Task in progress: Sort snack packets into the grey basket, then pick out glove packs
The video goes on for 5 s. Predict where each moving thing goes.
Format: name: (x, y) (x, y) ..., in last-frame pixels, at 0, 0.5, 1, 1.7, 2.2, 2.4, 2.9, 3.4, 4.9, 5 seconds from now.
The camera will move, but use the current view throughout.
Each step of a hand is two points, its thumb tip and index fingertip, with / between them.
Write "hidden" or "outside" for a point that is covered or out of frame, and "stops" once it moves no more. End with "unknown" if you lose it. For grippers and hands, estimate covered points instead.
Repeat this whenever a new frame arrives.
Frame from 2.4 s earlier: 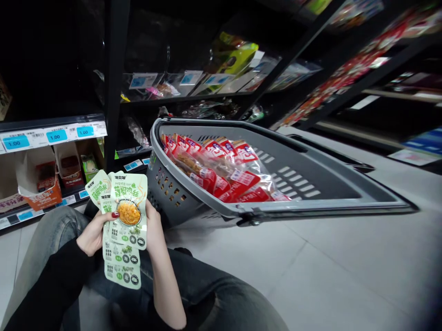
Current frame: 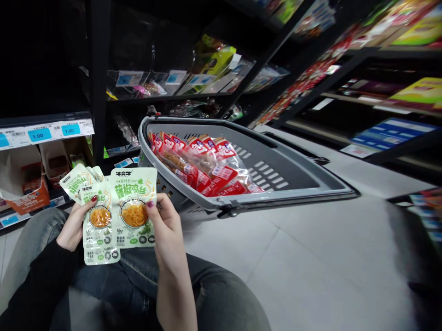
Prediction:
bunch of green snack packets: (95, 211) (95, 211) (96, 212) (100, 216) (95, 202) (89, 192) (84, 190) (91, 199) (92, 193) (96, 192)
green snack packet: (135, 209) (186, 221) (153, 206) (125, 211) hidden hidden hidden hidden hidden hidden
green snack packet: (99, 216) (99, 216) (98, 219) (95, 230) (102, 219) (104, 218) (107, 213) hidden (141, 220) (158, 212)
green snack packet: hidden hidden hidden hidden hidden hidden (105, 249) (101, 230) (98, 237) (96, 241)
left hand: (98, 199)/(96, 188) (98, 200)/(97, 190) (97, 200)/(97, 192) (101, 209)/(103, 199) (100, 200)/(98, 189) (91, 193)/(96, 189) (86, 191)/(93, 187) (88, 191)/(90, 188) (88, 192)/(95, 190) (89, 192)/(95, 189)
right hand: (150, 201)/(148, 208) (163, 202)/(153, 219) (169, 200)/(164, 211) (133, 199)/(124, 203) (110, 211)/(118, 208) (113, 209)/(118, 209) (116, 203)/(114, 206) unknown

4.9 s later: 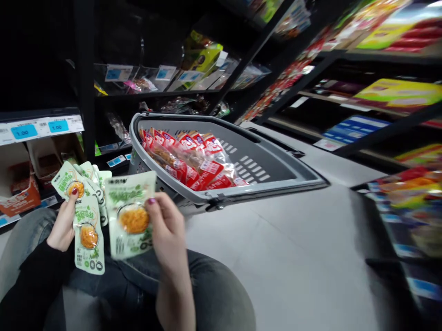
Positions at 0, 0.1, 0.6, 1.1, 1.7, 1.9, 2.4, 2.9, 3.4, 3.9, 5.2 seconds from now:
bunch of green snack packets: (83, 191) (86, 190) (96, 200) (99, 208) (96, 202) (88, 198) (78, 196) (82, 198) (90, 200) (89, 199) (103, 215)
green snack packet: (131, 216) (148, 208) (124, 202) (119, 204) hidden hidden hidden hidden hidden hidden hidden
green snack packet: (89, 235) (87, 239) (83, 261) (106, 315) (105, 301) (111, 291) (86, 182) (99, 195) (137, 210) (175, 212) hidden
green snack packet: hidden hidden hidden hidden hidden hidden hidden (78, 192) (84, 195) (81, 194) (100, 204)
left hand: (79, 191)/(86, 188) (79, 190)/(86, 188) (85, 194)/(94, 192) (90, 198)/(100, 195) (84, 194)/(91, 190) (78, 191)/(84, 187) (77, 191)/(81, 187) (87, 195)/(89, 189) (89, 196)/(91, 192) (87, 195)/(89, 193) (101, 205)/(91, 199)
right hand: (149, 199)/(145, 211) (162, 198)/(158, 206) (134, 193)/(128, 195) (124, 196)/(117, 199) (121, 292)/(115, 271) (125, 276)/(125, 273) (108, 189)/(119, 179) (116, 198)/(116, 200) (135, 200)/(135, 208) (144, 200)/(144, 216) (106, 209)/(112, 191)

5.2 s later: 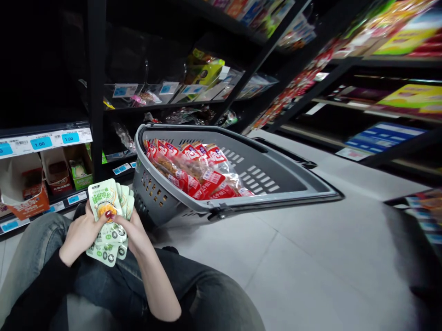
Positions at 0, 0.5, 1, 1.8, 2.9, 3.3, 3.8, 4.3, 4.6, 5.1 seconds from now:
bunch of green snack packets: (109, 221) (107, 217) (106, 217) (100, 212) (97, 212) (94, 210) (96, 212) (97, 215) stops
green snack packet: (107, 211) (107, 208) (109, 207) (124, 201) (123, 201) (121, 215) (167, 224) (181, 232) (164, 149) (154, 157)
left hand: (108, 212)/(98, 205) (110, 208)/(101, 199) (102, 207)/(99, 196) (102, 207)/(101, 199) (98, 205)/(94, 196) (95, 204)/(93, 196) (96, 205)/(96, 197) stops
right hand: (112, 215)/(118, 198) (110, 210)/(111, 198) (115, 206)/(121, 194) (121, 204)/(126, 206) (127, 206)/(125, 204) (136, 211)/(134, 206) (145, 215)/(146, 225) (198, 208)/(188, 213) (180, 141)/(183, 144) (172, 147)/(169, 149)

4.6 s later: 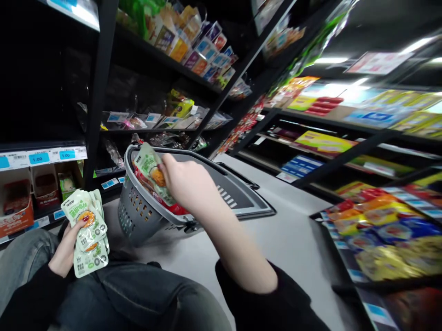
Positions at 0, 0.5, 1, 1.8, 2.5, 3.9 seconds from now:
green snack packet: (153, 173) (145, 178) (139, 174) (143, 187) stops
green snack packet: (85, 218) (85, 217) (84, 218) (91, 222) (128, 221) (158, 231)
right hand: (165, 166)/(167, 168) (158, 170)/(155, 171) (151, 174)/(149, 174) (90, 229)/(102, 221) (133, 230)/(138, 229) (142, 226)/(145, 234)

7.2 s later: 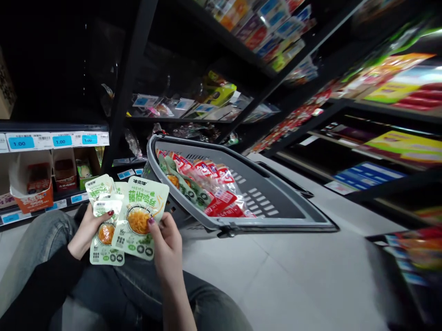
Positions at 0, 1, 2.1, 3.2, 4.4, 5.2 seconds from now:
green snack packet: (141, 218) (208, 245) (186, 171) (169, 166) (194, 182) (194, 182)
right hand: (151, 216)/(151, 221) (179, 233)/(178, 244) (196, 158)/(196, 162) (177, 176)/(176, 171) (131, 224)/(141, 220) (151, 223)/(146, 219)

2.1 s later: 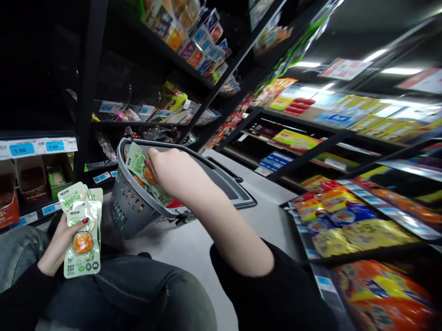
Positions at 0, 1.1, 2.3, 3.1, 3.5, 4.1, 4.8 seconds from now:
bunch of green snack packets: (82, 228) (82, 228) (81, 217) (82, 219) stops
green snack packet: (146, 171) (135, 168) (154, 181) (154, 181) (154, 181) (154, 181) hidden
green snack packet: hidden hidden (108, 229) (113, 233) (118, 236) (135, 245) (171, 163)
left hand: (89, 219)/(80, 208) (87, 218)/(80, 207) (80, 211)/(76, 201) stops
right hand: (152, 160)/(153, 163) (141, 176)/(141, 172) (104, 227)/(114, 221) (121, 223)/(117, 220) (122, 227)/(120, 229) (125, 227)/(120, 241) (173, 161)/(179, 167)

